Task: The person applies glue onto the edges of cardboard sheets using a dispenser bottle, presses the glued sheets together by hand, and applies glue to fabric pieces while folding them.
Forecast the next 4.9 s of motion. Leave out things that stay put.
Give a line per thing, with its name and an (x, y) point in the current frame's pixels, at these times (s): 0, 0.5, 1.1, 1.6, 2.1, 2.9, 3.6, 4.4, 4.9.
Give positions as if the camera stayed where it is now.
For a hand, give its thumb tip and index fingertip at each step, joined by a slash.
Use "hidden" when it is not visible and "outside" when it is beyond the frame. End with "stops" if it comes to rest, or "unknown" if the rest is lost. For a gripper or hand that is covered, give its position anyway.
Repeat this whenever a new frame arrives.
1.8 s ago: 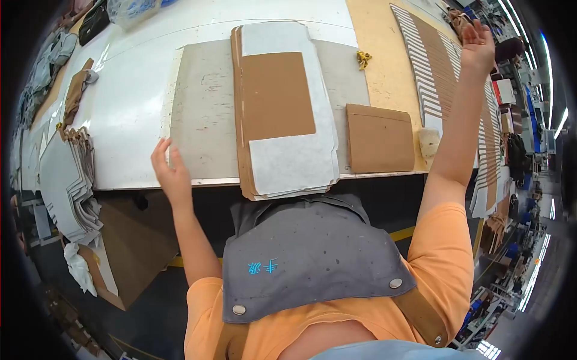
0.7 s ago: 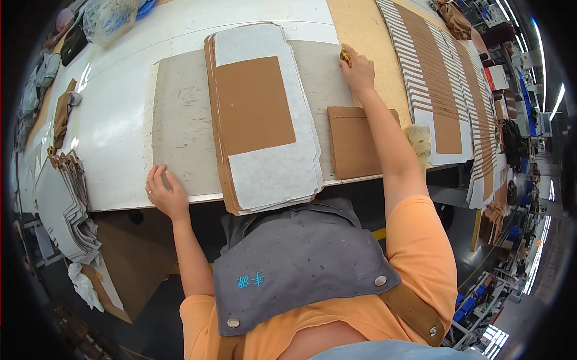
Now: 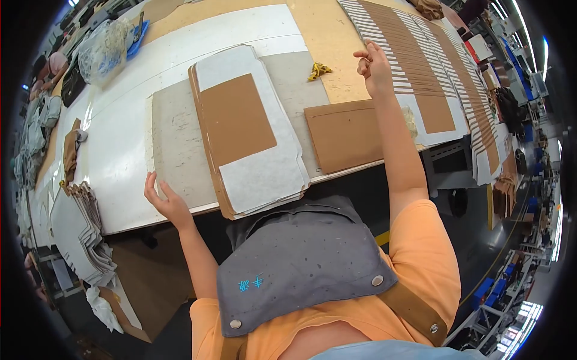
yellow patterned cloth scrap: (318, 70) (318, 70) (321, 68) (334, 88) (332, 142) (327, 157) (330, 164) (311, 141) (335, 123)
left hand: (160, 182)/(154, 173) (170, 174)/(164, 162) (315, 70)/(306, 60) (325, 92)/(320, 92) (324, 147)/(319, 147) (332, 171)/(333, 145) (324, 171)/(333, 161) (313, 145)/(315, 131) (335, 128)/(335, 116)
right hand: (369, 46)/(363, 42) (372, 56)/(358, 53) (380, 89)/(368, 85) (381, 94)/(366, 89) (354, 133)/(339, 122) (348, 143)/(334, 132) (338, 146)/(331, 137) (392, 116)/(382, 112) (390, 118)/(384, 110)

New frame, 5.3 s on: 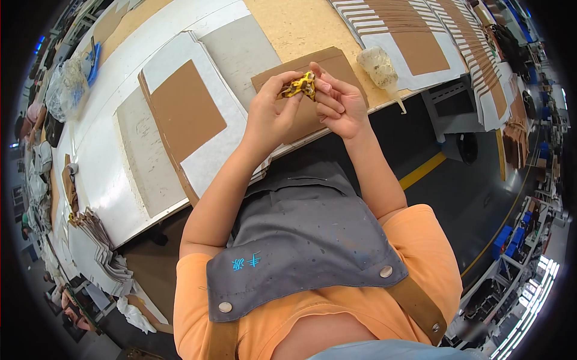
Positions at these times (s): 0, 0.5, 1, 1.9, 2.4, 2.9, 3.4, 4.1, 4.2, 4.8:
yellow patterned cloth scrap: (300, 86) (297, 97) (316, 122) (269, 62) (251, 41) (245, 45) stops
translucent glue bottle: (378, 68) (378, 68) (378, 68) (378, 68) (378, 68) (376, 65) (368, 23) (350, 21) stops
left hand: (299, 94)/(299, 75) (298, 104)/(299, 89) (313, 130)/(317, 114) (259, 50)/(250, 31) (255, 47)/(232, 24) (208, 75)/(187, 55) (216, 129)/(206, 114) (310, 126)/(304, 112) (319, 125)/(312, 110) (342, 151)/(339, 141)
right hand: (328, 74)/(314, 67) (317, 81)/(304, 71) (315, 71)/(309, 62) (348, 74)/(333, 71) (407, 49)/(399, 44) (368, 72)/(386, 66) (384, 15)/(365, 23) (367, 18)/(345, 20) stops

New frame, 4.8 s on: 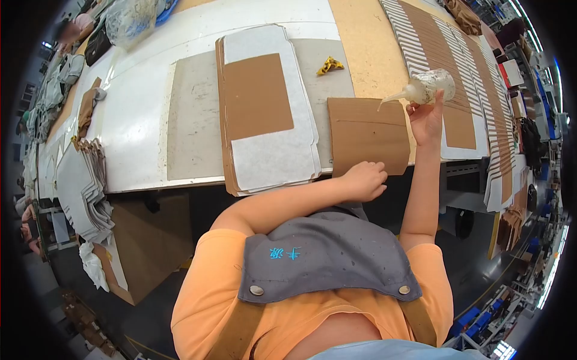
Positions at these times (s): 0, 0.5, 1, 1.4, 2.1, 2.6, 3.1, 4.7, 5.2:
translucent glue bottle: (429, 87) (422, 70) (325, 31) (262, 23) (245, 31) (246, 35) (245, 42) (240, 55) (237, 65)
small stack of brown rectangular pieces: (369, 136) (358, 145) stops
left hand: (380, 189)/(380, 180) (361, 183)/(364, 178) (177, 133)/(174, 125) (185, 131)/(176, 122) (184, 131)/(177, 121) unknown
right hand: (443, 91)/(424, 84) (432, 74)/(411, 67) (333, 30)/(324, 34) (263, 21)/(267, 23) (247, 15)/(253, 17) (248, 18)/(255, 20) (242, 37)/(257, 32) (236, 51)/(249, 49) (229, 71)/(249, 63)

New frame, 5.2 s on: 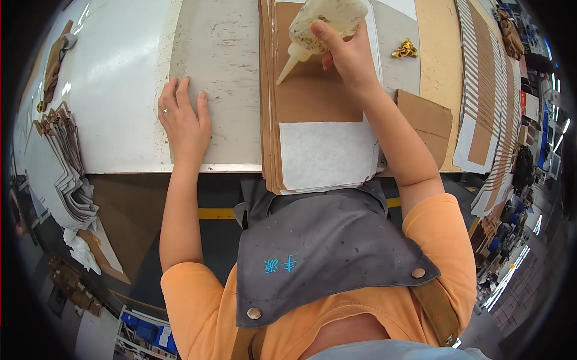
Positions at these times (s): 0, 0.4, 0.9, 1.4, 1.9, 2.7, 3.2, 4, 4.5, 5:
translucent glue bottle: (326, 21) (339, 1) (322, 0) (304, 1) (285, 2) (307, 7) (326, 20) (332, 51) (353, 37) outside
right hand: (312, 25)/(327, 16) outside outside outside outside outside (314, 16)/(321, 11) (322, 52)/(331, 36) (370, 22)/(339, 27) outside

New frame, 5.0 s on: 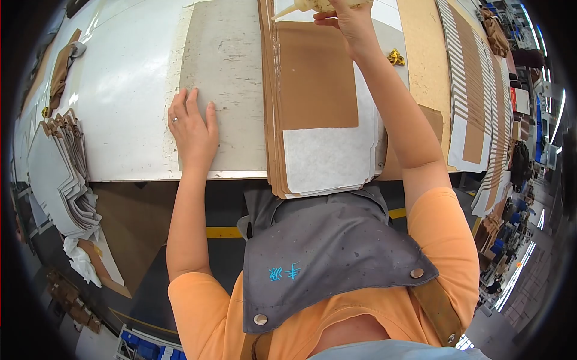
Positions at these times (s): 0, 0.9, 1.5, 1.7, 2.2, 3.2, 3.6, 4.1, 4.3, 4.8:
translucent glue bottle: (329, 4) (332, 83) (428, 64) (517, 89) (457, 143) (451, 135) stops
right hand: outside (314, 98)/(334, 65) (458, 71)/(427, 46) (530, 115)/(513, 74) (456, 138)/(465, 123) (460, 132)/(465, 128) (435, 95)/(432, 84) (287, 48)/(286, 32) stops

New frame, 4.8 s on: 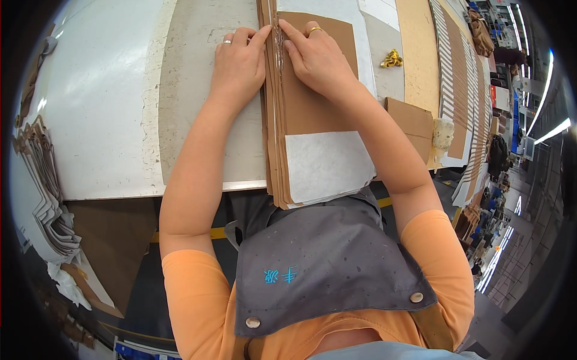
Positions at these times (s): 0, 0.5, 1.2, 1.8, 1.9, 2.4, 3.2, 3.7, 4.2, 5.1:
right hand: (290, 45)/(286, 25) (290, 56)/(286, 36) (295, 55)/(286, 30) (310, 4)/outside (302, 4)/outside (291, 9)/outside (312, 21)/outside (301, 52)/(286, 17) (317, 37)/outside (290, 49)/(294, 9)

